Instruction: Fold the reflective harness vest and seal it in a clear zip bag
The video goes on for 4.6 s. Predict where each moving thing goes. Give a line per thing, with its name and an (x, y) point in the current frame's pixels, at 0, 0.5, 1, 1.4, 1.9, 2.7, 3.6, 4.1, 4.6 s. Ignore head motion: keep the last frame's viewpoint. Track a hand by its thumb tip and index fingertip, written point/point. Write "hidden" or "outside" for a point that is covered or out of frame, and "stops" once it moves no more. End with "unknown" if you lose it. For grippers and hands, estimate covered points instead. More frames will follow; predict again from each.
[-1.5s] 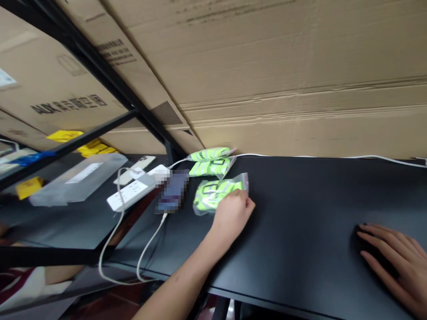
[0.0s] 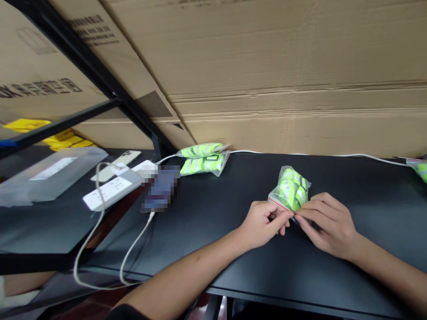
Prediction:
neon reflective harness vest: (292, 188) (296, 196) (301, 215) (286, 210) (289, 223) (292, 221) (302, 189) (296, 203) (299, 209)
clear plastic zip bag: (290, 190) (300, 200) (311, 219) (294, 215) (296, 228) (302, 227) (242, 157) (253, 162) (253, 162)
left hand: (293, 213)/(288, 227) (292, 225)/(287, 231) (289, 237)/(289, 193) (274, 216)/(279, 195) (277, 221)/(286, 202) (287, 250)/(285, 205) (227, 158)/(219, 158) (294, 221)/(291, 192) (295, 232)/(296, 205)
right hand: (301, 216)/(295, 216) (328, 194)/(329, 197) (336, 190)/(331, 188) (333, 212)/(325, 193) (315, 236)/(307, 205) (293, 244)/(291, 202) (317, 200)/(306, 192) (310, 218)/(302, 191) (305, 198)/(304, 194)

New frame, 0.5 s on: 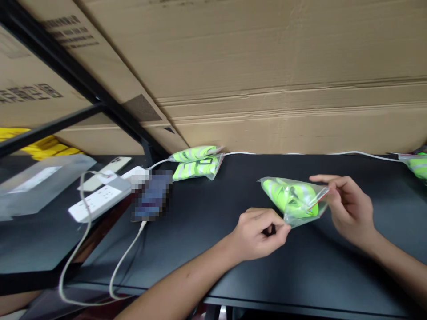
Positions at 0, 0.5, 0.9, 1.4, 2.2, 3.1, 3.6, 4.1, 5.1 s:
neon reflective harness vest: (292, 198) (297, 218) (281, 214) (285, 227) (288, 224) (298, 190) (292, 205) (296, 211) (292, 213)
clear plastic zip bag: (296, 201) (307, 220) (290, 217) (292, 230) (298, 229) (237, 159) (247, 165) stops
left hand: (287, 229)/(282, 235) (285, 241)/(285, 195) (269, 220)/(273, 199) (272, 225)/(281, 205) (283, 255)/(281, 208) (220, 161)/(212, 161) (291, 223)/(287, 193) (292, 234)/(292, 207) (295, 237)/(288, 202)
right hand: (324, 194)/(324, 198) (330, 190)/(326, 189) (328, 213)/(320, 194) (311, 239)/(302, 207) (290, 248)/(287, 204) (313, 200)/(302, 192) (307, 219)/(297, 191) (300, 199)/(300, 195) (315, 227)/(304, 218)

